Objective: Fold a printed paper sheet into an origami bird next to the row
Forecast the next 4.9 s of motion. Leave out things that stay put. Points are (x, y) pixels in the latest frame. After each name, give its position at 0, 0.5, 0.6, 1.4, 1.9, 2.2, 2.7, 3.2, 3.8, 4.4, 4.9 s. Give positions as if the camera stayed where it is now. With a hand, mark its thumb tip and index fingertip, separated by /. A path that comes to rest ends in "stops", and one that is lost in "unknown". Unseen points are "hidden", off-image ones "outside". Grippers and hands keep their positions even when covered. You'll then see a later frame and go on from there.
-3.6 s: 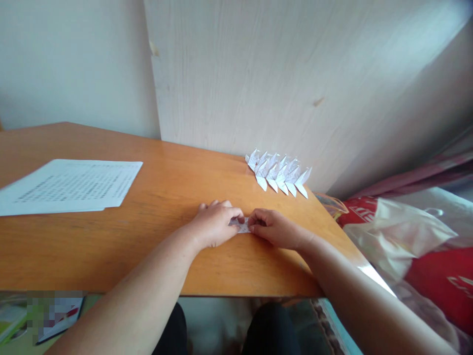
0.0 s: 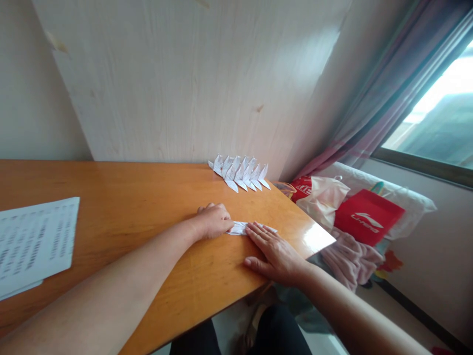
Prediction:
left hand: (231, 226)/(228, 231) (236, 224)/(231, 230) (238, 224)/(231, 230) (242, 225)/(232, 231) (245, 229)/(232, 232) (245, 230)/(232, 232) (241, 230)/(232, 234) (232, 230)/(230, 228) (228, 221)/(229, 219) (242, 230)/(247, 228) (242, 230)/(248, 228)

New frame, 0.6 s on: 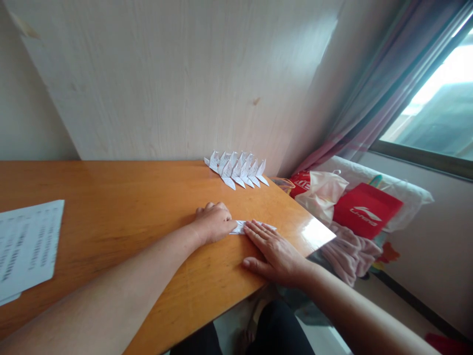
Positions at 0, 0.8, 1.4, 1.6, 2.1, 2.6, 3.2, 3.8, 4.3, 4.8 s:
left hand: (236, 223)/(229, 229) (240, 224)/(230, 230) (243, 228)/(229, 231) (243, 229)/(229, 231) (239, 229)/(230, 233) (229, 229)/(228, 227) (226, 220)/(226, 218) (240, 229)/(246, 227) stops

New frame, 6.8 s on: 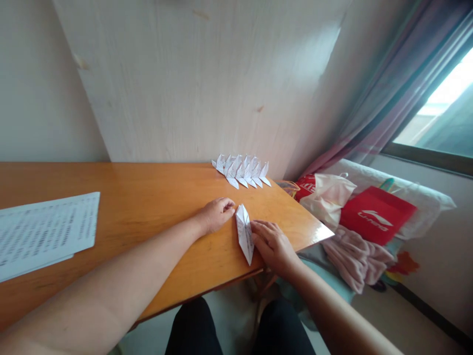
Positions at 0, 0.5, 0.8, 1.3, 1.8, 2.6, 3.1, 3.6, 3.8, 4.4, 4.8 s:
folded printed paper (unfinished origami bird): (245, 232) (243, 232) (241, 234) (249, 217) (261, 210) (263, 209) (259, 204) stops
left hand: (235, 211)/(236, 210) (242, 204)/(234, 213) (251, 223)/(237, 222) (262, 203)/(251, 205) (264, 204)/(262, 211) (268, 207)/(270, 212) (262, 204)/(262, 209) (261, 207)/(265, 206) (261, 206)/(264, 205) (258, 205)/(252, 199) (258, 206)/(252, 202)
right hand: (255, 236)/(248, 225) (261, 230)/(255, 221) (258, 231)/(253, 222) (266, 217)/(263, 209) (264, 210)/(262, 217) (270, 200)/(270, 211) (265, 206)/(269, 212) stops

